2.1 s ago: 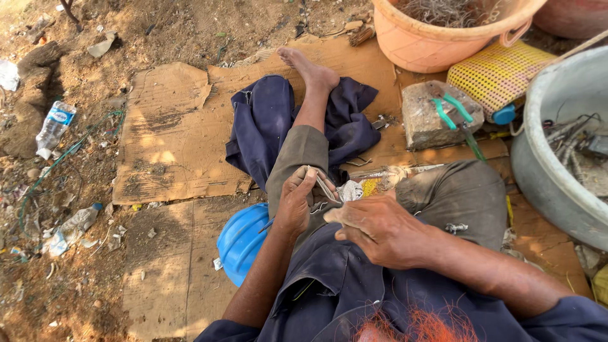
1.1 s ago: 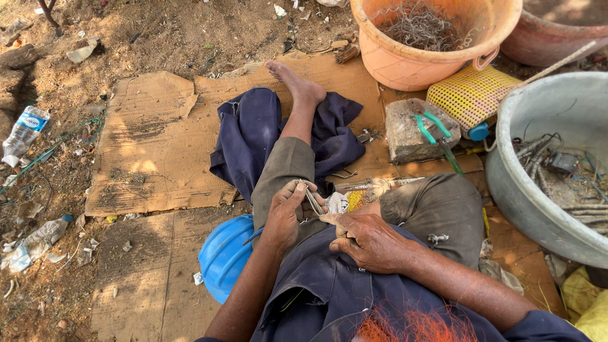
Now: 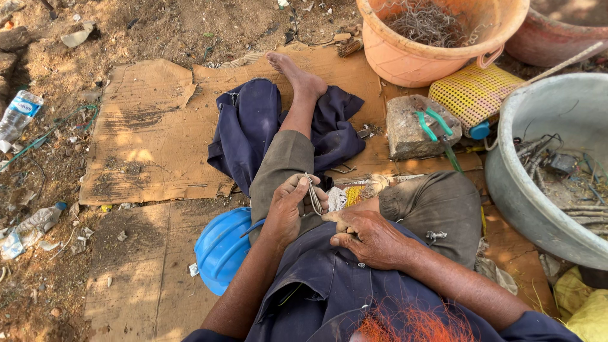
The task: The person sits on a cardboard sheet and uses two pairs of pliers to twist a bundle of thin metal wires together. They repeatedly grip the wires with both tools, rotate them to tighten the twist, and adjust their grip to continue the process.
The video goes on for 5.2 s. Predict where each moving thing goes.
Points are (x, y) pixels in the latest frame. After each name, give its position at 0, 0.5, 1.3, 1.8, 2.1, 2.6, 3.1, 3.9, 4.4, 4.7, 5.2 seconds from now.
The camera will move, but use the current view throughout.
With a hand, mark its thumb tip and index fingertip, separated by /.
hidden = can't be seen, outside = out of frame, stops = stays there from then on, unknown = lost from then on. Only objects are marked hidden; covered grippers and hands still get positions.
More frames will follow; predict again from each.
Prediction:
twisted bundle of thin metal wires: (313, 195) (327, 188) (338, 187) (332, 183) (335, 181) (345, 186) (346, 189) (347, 188) (349, 187) (358, 186) (401, 180)
blue-handled pliers: (254, 228) (254, 228) (254, 228) (254, 228) (254, 228) (254, 228) (254, 228) (280, 221) (255, 230) (279, 237) (279, 237)
wavy pale wire strand: hidden hidden hidden hidden hidden (312, 206) (305, 208) (305, 208) (295, 209) (321, 180) (334, 164)
left hand: (303, 177)/(317, 181) (314, 170)/(324, 173) (330, 180)/(336, 177) (330, 179)/(337, 178) (338, 185)/(343, 187) (305, 207)/(300, 199) (297, 220)/(290, 208) (291, 233)/(286, 233) (297, 215)/(295, 214) (300, 189)/(306, 193) (311, 178)/(311, 182)
right hand: (332, 241)/(323, 215) (340, 217)/(342, 206) (353, 210)/(352, 211) (348, 206)/(347, 209) (349, 208)/(347, 211) (349, 211)/(351, 213) (350, 213)/(353, 214) (350, 212)/(353, 213) (351, 211)/(354, 213) (358, 208)/(361, 212) (396, 199)/(398, 203)

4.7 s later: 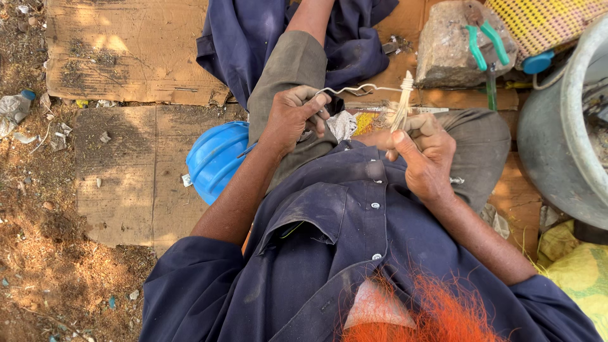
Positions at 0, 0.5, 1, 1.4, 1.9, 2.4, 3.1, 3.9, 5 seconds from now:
twisted bundle of thin metal wires: (403, 103) (460, 99) (447, 113) (399, 101) (306, 75) (290, 86) (297, 75) (299, 84) (277, 130)
wavy pale wire strand: (353, 89) (377, 69) hidden hidden hidden hidden hidden hidden hidden
left hand: (321, 97)/(327, 102) (338, 84)/(337, 88) outside (410, 81)/(409, 92) (313, 64)/(315, 67) (290, 67)/(297, 75) (299, 53)/(304, 60) (295, 63)/(302, 70) (293, 134)/(279, 128)
right hand: (397, 133)/(399, 137) (446, 124)/(447, 128) (437, 135)/(440, 139) (398, 118)/(402, 125) (382, 103)/(386, 93) (369, 114)/(369, 103) (443, 86)/(435, 87) (484, 151)/(488, 144) (468, 150)/(477, 138)

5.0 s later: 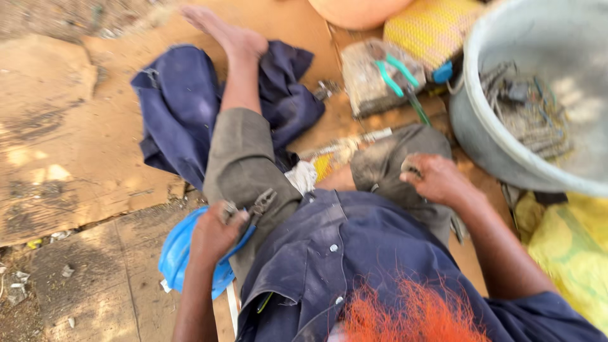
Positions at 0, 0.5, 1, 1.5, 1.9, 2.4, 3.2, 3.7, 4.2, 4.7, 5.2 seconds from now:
twisted bundle of thin metal wires: (228, 213) (252, 195) (277, 177) (302, 159) (292, 165) (300, 167) (295, 169) (269, 181) (263, 163) (250, 159) (257, 163)
blue-handled pliers: (252, 217) (257, 224) (274, 154) (312, 146) (354, 107) (349, 102) (328, 155) (311, 169) stops
green-handled pliers: (393, 71) (393, 71) (393, 71) (393, 71) (393, 71) (393, 71) (393, 71) (387, 53) (368, 61) (297, 195) (293, 207)
left hand: (244, 212)/(231, 209) (265, 227)/(254, 231) (272, 157)/(275, 171) (307, 151)/(314, 160) (293, 148)/(305, 154) (297, 154)/(309, 158) (293, 153)/(307, 156) (263, 169)/(279, 167) (260, 156)/(270, 156) (243, 154)/(258, 152) (252, 158)/(263, 159)
right hand: (402, 177)/(407, 163) (366, 182)/(369, 166) (315, 180)/(313, 183) (320, 173)/(317, 173) (349, 133)/(365, 130) (351, 125)/(365, 133) (329, 171)/(335, 163) (380, 85)/(397, 57) (373, 82)/(381, 73) (332, 207)/(329, 192) (330, 213)/(324, 193)

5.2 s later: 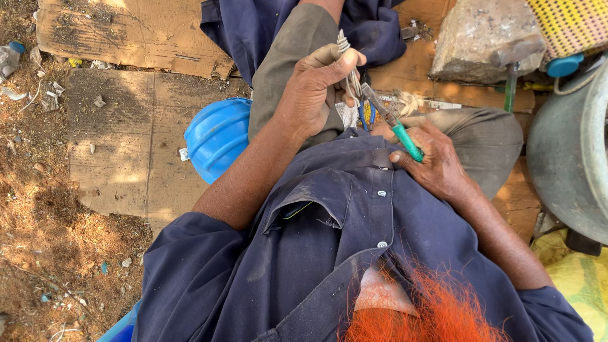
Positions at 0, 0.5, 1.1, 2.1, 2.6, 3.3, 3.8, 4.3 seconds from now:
twisted bundle of thin metal wires: (350, 65) (349, 68) (354, 79) (364, 84) (359, 77) (340, 76) (339, 87) (345, 102)
green-handled pliers: (396, 126) (393, 126) (395, 132) (401, 137) (404, 128) (407, 130) (408, 129) (412, 128)
left hand: (349, 55)/(358, 63) (353, 61)/(357, 68) (355, 72)/(365, 79) (357, 81)/(380, 85) (350, 74)/(371, 82) (331, 61)/(343, 87) (334, 67)/(362, 101) (340, 82)/(364, 121)
right hand: (390, 158)/(394, 134) (390, 157)/(397, 136) (393, 164)/(396, 142) (401, 172)/(406, 169) (400, 153)/(414, 138) (400, 164)/(407, 136) stops

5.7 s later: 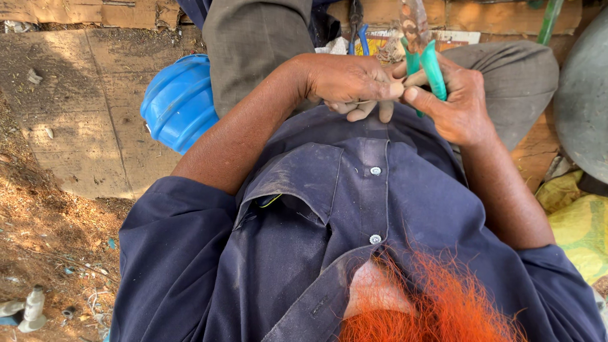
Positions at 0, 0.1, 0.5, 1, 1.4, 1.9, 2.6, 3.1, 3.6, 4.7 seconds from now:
twisted bundle of thin metal wires: (397, 87) (397, 86) (436, 48) (436, 41) (447, 35) (422, 59) (398, 22) (396, 20) (398, 11) (421, 12)
blue-handled pliers: (357, 30) (357, 30) (357, 30) (374, 49) (387, 34) (372, 65) stops
green-handled pliers: (420, 49) (421, 50) (472, 29) (479, 36) (486, 35) (464, 36) (448, 81) (425, 87) (421, 89) (427, 105)
left hand: (407, 92)/(385, 124) (404, 76)/(387, 112) (370, 34)/(360, 53) (372, 49)/(365, 56) (370, 49)/(368, 47) (395, 44)/(395, 38) (394, 22)/(404, 28) (390, 19)/(412, 16) (395, 8)/(414, 10) outside/(436, 23)
right hand: (407, 93)/(403, 85) (410, 89)/(408, 87) (450, 56)/(443, 59) (462, 49)/(455, 45) (473, 48)/(468, 45) (449, 57)/(443, 56) (436, 119)/(437, 100) (416, 125)/(423, 110) (412, 128)/(419, 108) (426, 151)/(417, 141)

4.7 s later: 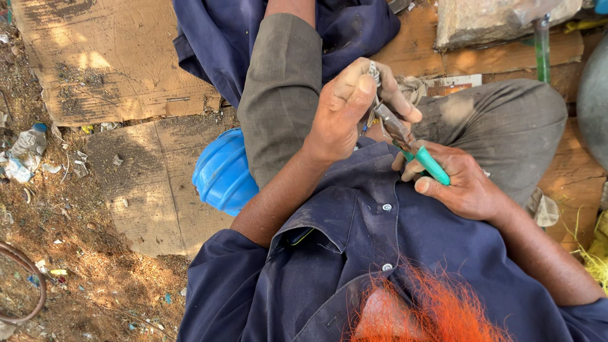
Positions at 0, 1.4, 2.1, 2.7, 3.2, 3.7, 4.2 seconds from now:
twisted bundle of thin metal wires: (374, 85) (356, 80) (356, 95) (362, 104) (366, 100) (382, 107) (393, 109)
green-handled pliers: (410, 147) (419, 128) (410, 136) (411, 136) (414, 133) (411, 101) (404, 97)
left hand: (367, 75)/(391, 89) (331, 70)/(357, 58) (368, 104)/(373, 78) (378, 113)/(372, 94) (382, 107)/(375, 88) (394, 117)/(366, 127) (408, 124)/(386, 125)
right hand: (414, 189)/(409, 179) (413, 165)/(413, 125) (408, 169)/(411, 131) (407, 171)/(410, 133) (406, 167)/(407, 131) (393, 140)/(396, 131) (389, 139)/(390, 127)

